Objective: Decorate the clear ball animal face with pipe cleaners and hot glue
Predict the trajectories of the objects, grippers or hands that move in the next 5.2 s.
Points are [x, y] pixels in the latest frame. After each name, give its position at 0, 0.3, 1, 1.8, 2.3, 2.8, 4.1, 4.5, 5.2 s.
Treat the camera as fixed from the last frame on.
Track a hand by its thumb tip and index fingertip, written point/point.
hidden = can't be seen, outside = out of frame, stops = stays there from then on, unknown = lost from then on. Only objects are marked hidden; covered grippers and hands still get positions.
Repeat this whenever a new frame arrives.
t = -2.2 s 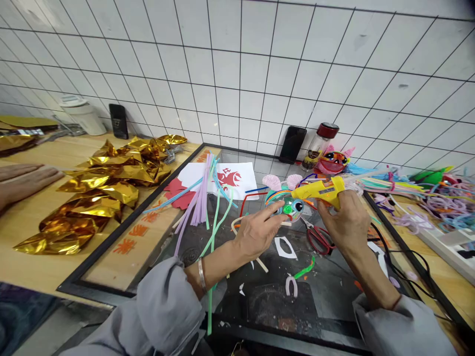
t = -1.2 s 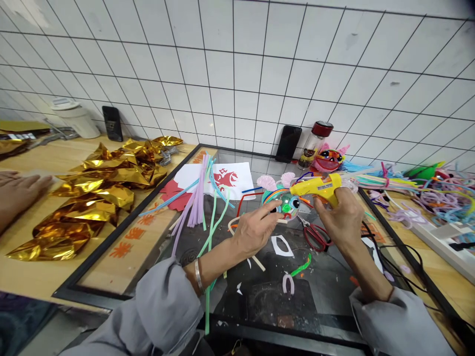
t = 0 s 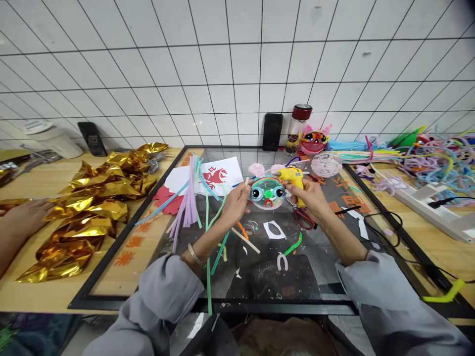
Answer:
yellow hot glue gun: [292, 177] [303, 179] [309, 163] [300, 195] [298, 196] [293, 194] [304, 179] [303, 177] [298, 179]
clear ball animal face with pink ears: [267, 193] [267, 193] [272, 180] [272, 196] [272, 193] [268, 193] [272, 196] [273, 196] [268, 196]
left hand: [251, 186]/[253, 180] [252, 186]/[254, 181] [253, 181]/[255, 176] [253, 183]/[255, 190] [266, 180]/[257, 190] [265, 180]/[257, 188] [275, 195]/[260, 185] [275, 194]/[263, 188] [270, 195]/[257, 191]
right hand: [283, 186]/[290, 187] [293, 189]/[298, 188] [298, 168]/[302, 171] [292, 204]/[297, 201] [290, 205]/[297, 203] [287, 203]/[293, 198] [305, 188]/[314, 187] [304, 186]/[313, 184] [299, 188]/[307, 187]

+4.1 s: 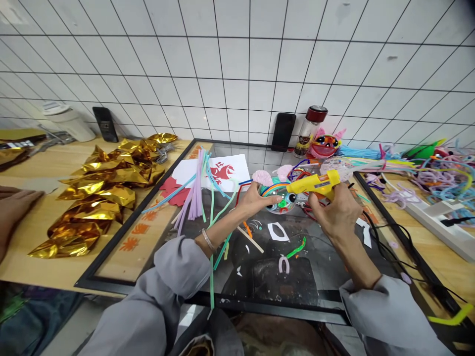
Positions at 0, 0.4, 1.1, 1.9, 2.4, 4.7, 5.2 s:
yellow hot glue gun: [313, 184] [313, 182] [307, 183] [308, 181] [308, 181] [303, 182] [308, 181]
left hand: [282, 198]/[267, 186] [282, 197]/[269, 188] [277, 196]/[264, 191] [282, 203]/[265, 187] [283, 211]/[264, 190] unknown
right hand: [314, 193]/[324, 193] [313, 191]/[322, 189] [307, 192]/[316, 192] stops

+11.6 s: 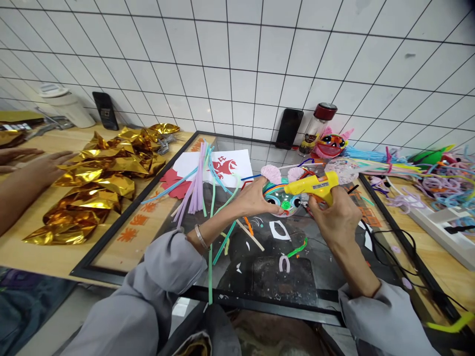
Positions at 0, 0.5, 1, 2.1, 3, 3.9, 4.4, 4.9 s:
yellow hot glue gun: [312, 185] [315, 183] [313, 184] [326, 185] [338, 196] [314, 230] stops
right hand: [314, 195]/[323, 199] [316, 193]/[324, 198] [316, 194]/[324, 198] [325, 195]/[334, 200] [331, 206]/[347, 215] [280, 191]/[296, 166] [278, 194]/[291, 170] [277, 194]/[288, 170]

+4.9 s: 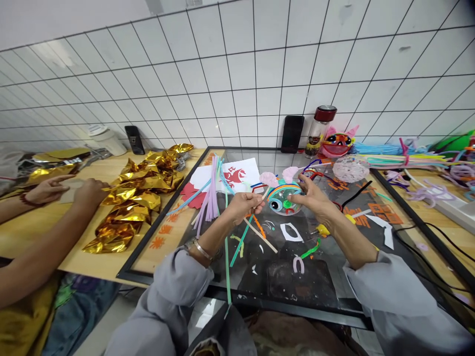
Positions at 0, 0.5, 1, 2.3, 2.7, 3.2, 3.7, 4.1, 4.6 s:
short cream pipe cleaner: [263, 196] [272, 193] [282, 188] [279, 187] [279, 185] [281, 185] stops
left hand: [267, 199]/[263, 200] [271, 192]/[267, 194] [274, 192]/[269, 186] [271, 190]/[266, 186] [269, 187]/[264, 183] [266, 190]/[268, 190] [264, 192]/[268, 194] [266, 197]/[270, 201] [268, 197]/[268, 198]
right hand: [285, 197]/[294, 173] [285, 197]/[293, 175] [286, 198]/[292, 178] [292, 187]/[288, 188] [295, 186]/[288, 185] [297, 182]/[293, 186] [297, 182]/[295, 189] [301, 185]/[294, 189] [299, 186]/[296, 189]

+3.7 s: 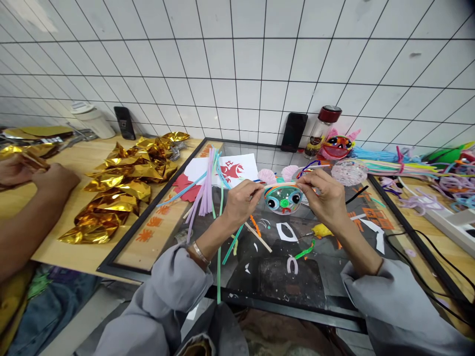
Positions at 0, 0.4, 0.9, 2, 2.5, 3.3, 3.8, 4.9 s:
left hand: [263, 189]/[267, 192] [264, 195]/[268, 199] [267, 196]/[266, 196] [269, 197]/[268, 197] stops
right hand: [299, 182]/[295, 189] [301, 185]/[294, 188] [299, 187]/[295, 189] [297, 188]/[293, 190] [297, 188]/[293, 191] [293, 189]/[295, 189] [293, 189]/[296, 189] [281, 186]/[297, 191]

